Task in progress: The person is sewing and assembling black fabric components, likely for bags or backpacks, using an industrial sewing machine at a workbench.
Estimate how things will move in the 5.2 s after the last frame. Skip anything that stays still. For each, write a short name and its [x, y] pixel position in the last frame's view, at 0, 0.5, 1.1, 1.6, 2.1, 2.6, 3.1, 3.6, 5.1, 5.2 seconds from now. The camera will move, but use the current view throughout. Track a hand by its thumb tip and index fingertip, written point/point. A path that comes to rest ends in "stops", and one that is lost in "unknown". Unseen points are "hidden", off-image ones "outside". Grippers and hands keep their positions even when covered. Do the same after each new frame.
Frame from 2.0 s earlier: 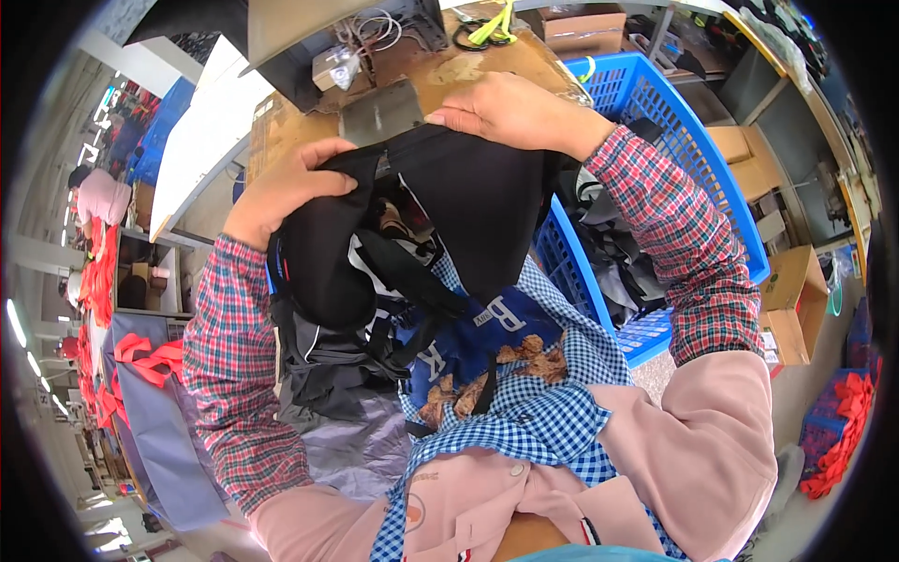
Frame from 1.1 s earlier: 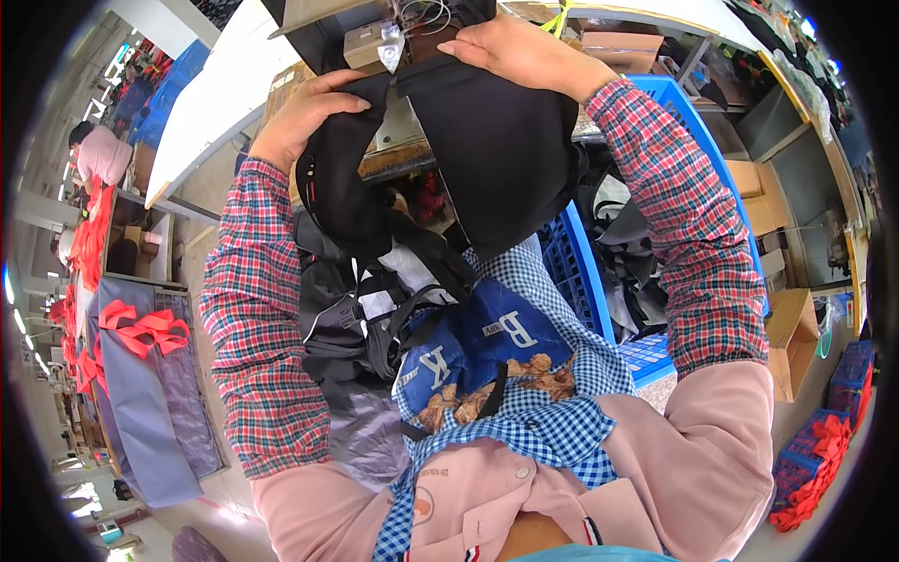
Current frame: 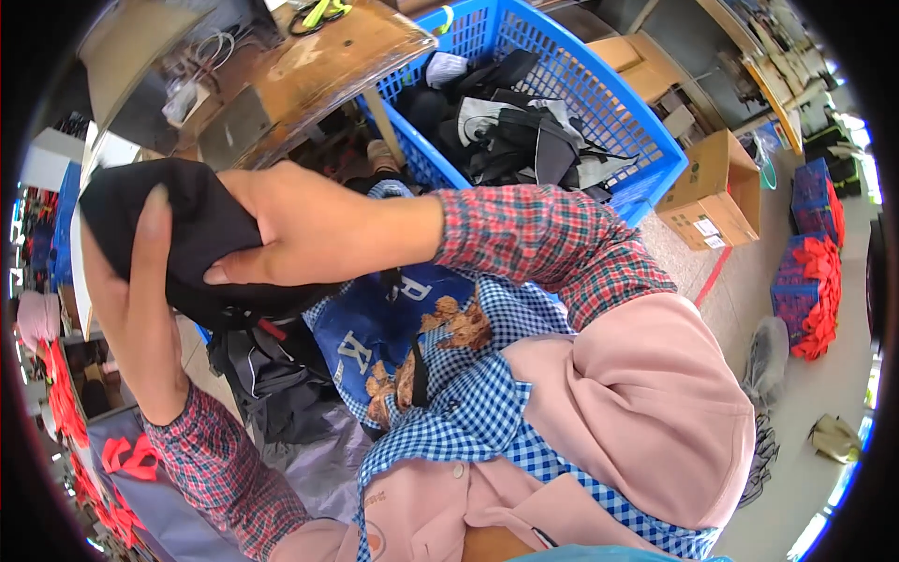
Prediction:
black fabric bag panel: [190, 232] [493, 221] [585, 238] [489, 258] [375, 230] [288, 174] [292, 145] [305, 101] hidden hidden
black fabric bag panel: hidden hidden [372, 316] [387, 348] [299, 317] [219, 286] [231, 242] [204, 260] outside [495, 10]
black fabric bag panel: hidden hidden hidden hidden hidden hidden hidden hidden [457, 284] [414, 303]

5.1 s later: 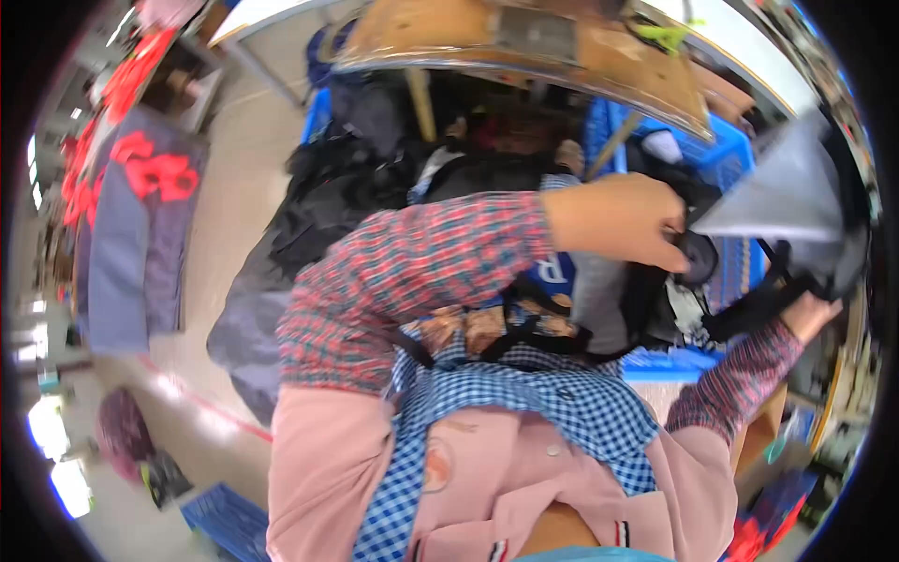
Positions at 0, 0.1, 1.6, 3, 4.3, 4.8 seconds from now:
black fabric bag panel: [794, 197] [722, 149] [554, 98] hidden hidden hidden
black fabric bag panel: [618, 298] [581, 286] [401, 102] [554, 109] [609, 243] [545, 130]
black fabric bag panel: hidden hidden hidden hidden [459, 212] [421, 128]
left hand: [659, 248]/[640, 221] [631, 247]/[606, 222] [473, 29]/[477, 40] [570, 14]/[575, 26] [563, 171]/[551, 148] [471, 70]/[472, 66]
right hand: [780, 171]/[776, 154] [773, 168]/[770, 151] [556, 24]/[569, 32] [532, 145]/[533, 109] [574, 169]/[568, 151] [533, 56]/[543, 59]

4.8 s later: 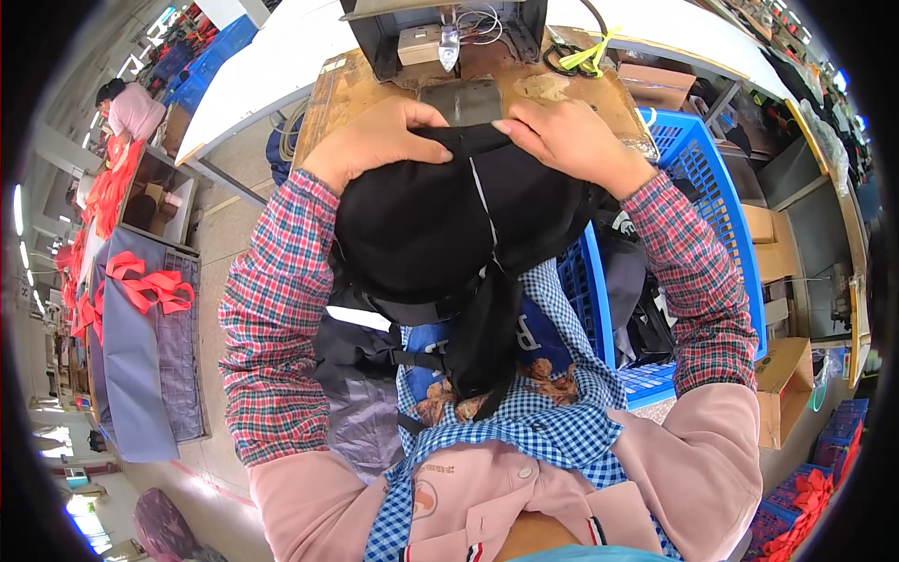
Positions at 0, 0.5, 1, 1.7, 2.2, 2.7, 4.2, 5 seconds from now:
black fabric bag panel: [534, 204] [540, 166] [544, 155] hidden hidden hidden hidden hidden
black fabric bag panel: [410, 225] [416, 173] [419, 159] [473, 363] [745, 237] [731, 223] [549, 183] [557, 155]
black fabric bag panel: hidden hidden hidden hidden [626, 379] [651, 350] [398, 201] [409, 158]
left hand: [447, 156]/[450, 147] [441, 102]/[442, 92] [443, 82]/[444, 75] [584, 336]/[619, 320] [663, 339]/[667, 294] [695, 321]/[691, 288] [463, 149]/[452, 139] [463, 91]/[455, 78]
right hand: [506, 127]/[521, 122] [490, 82]/[504, 74] [495, 66]/[509, 62] [525, 374]/[496, 327] [850, 305]/[849, 279] [803, 261]/[790, 235] [527, 108]/[539, 108] [519, 58]/[531, 59]

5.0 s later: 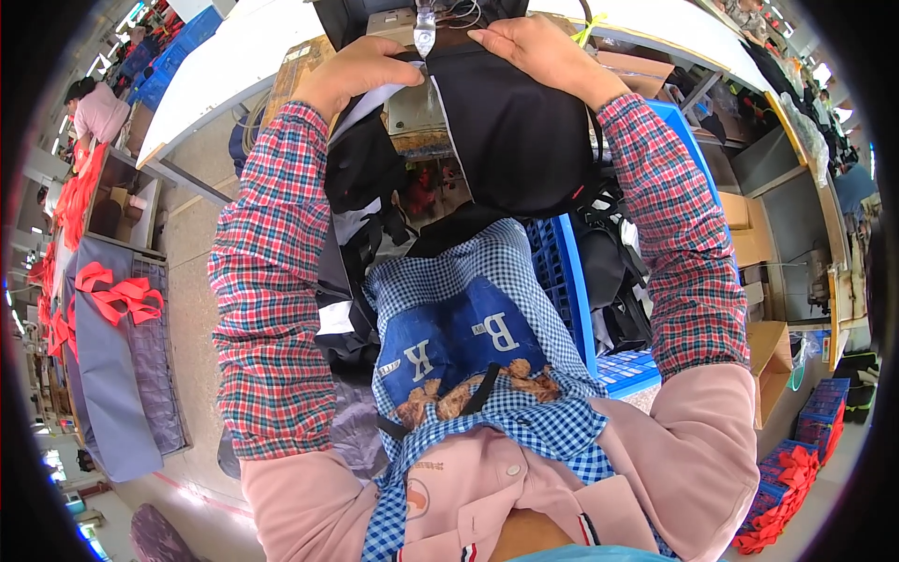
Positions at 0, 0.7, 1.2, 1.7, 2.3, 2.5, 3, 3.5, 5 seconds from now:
black fabric bag panel: [362, 148] [495, 162] [819, 191] [661, 291] [595, 320] [556, 304] [551, 246] [508, 162] [687, 146]
black fabric bag panel: hidden hidden [581, 336] [529, 336] [444, 358] [420, 377] [374, 289] [343, 197] [288, 184]
left hand: [417, 76]/[409, 63] [612, 12]/outside [695, 336]/[673, 303] [626, 313]/[580, 298] [486, 302]/[501, 286] [477, 305]/[496, 296] [423, 223]/[429, 211] [398, 127]/[393, 136] [270, 105]/[280, 109]
right hand: [477, 39]/[490, 40] [624, 79]/[584, 34] unknown

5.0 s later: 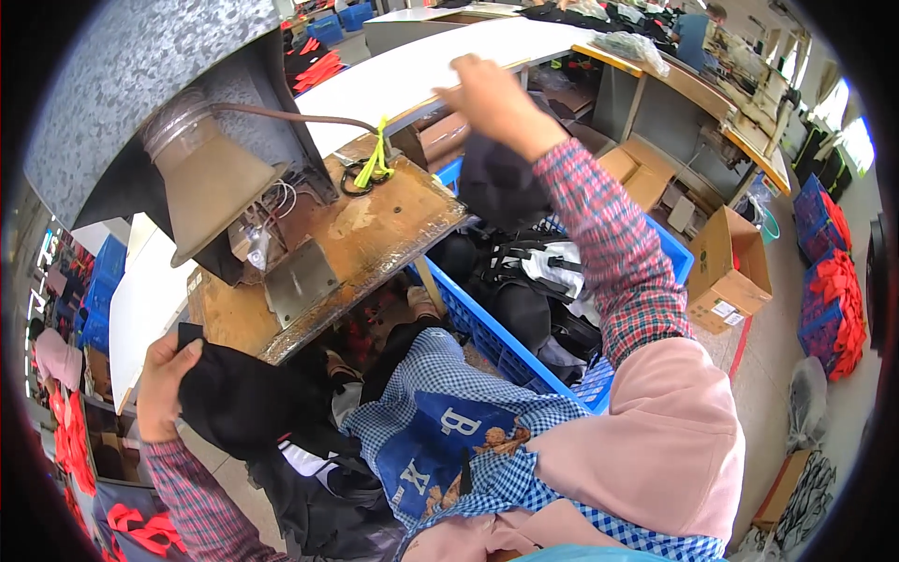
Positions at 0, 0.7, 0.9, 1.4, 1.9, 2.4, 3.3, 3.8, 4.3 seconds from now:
black fabric bag panel: [239, 398] [393, 258] [569, 127] [610, 278] [520, 406] [457, 365] [359, 296] [359, 287] [470, 188]
black fabric bag panel: hidden [426, 466] [499, 434] [421, 449] [430, 473] [374, 419] [287, 348] [290, 339] [257, 382]
left hand: [197, 348]/[205, 346] [370, 406]/[356, 334] [525, 368]/[495, 330] [437, 351]/[436, 325] [443, 387]/[431, 378] [374, 366]/[357, 349] [270, 285]/[272, 278] [269, 275]/[270, 267] [212, 333]/[213, 318]
right hand: [423, 102]/[435, 90] [436, 188]/[392, 118] outside [640, 230]/[599, 241] [468, 409]/[437, 376] [372, 321]/[397, 303] [280, 243]/[296, 241] [280, 231]/[294, 229] [407, 89]/[420, 66]

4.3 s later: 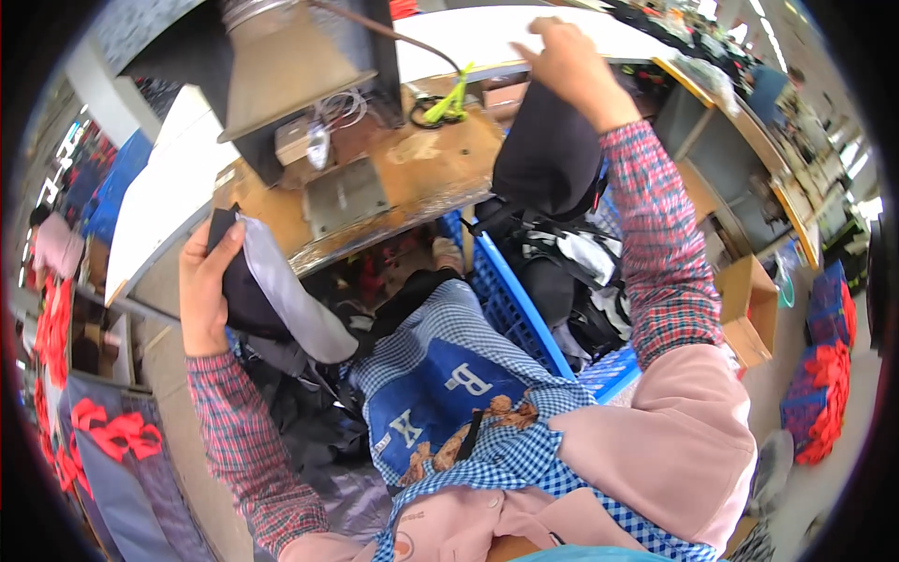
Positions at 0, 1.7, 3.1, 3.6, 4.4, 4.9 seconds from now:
black fabric bag panel: [274, 292] [494, 327] [409, 205] hidden hidden hidden
black fabric bag panel: hidden [363, 389] [302, 263] [377, 288] [715, 192] [562, 381]
black fabric bag panel: hidden hidden hidden hidden [579, 377] [467, 383]
left hand: [238, 229]/[242, 213] [394, 339]/[406, 307] [273, 189]/[284, 178] [330, 224]/[341, 178] [661, 340]/[631, 312] [474, 328]/[482, 320]
right hand: [515, 38]/[532, 22] [466, 282]/[463, 271] [367, 141]/[366, 131] [407, 271]/[401, 221] [744, 200]/[718, 172] [517, 346]/[496, 310]

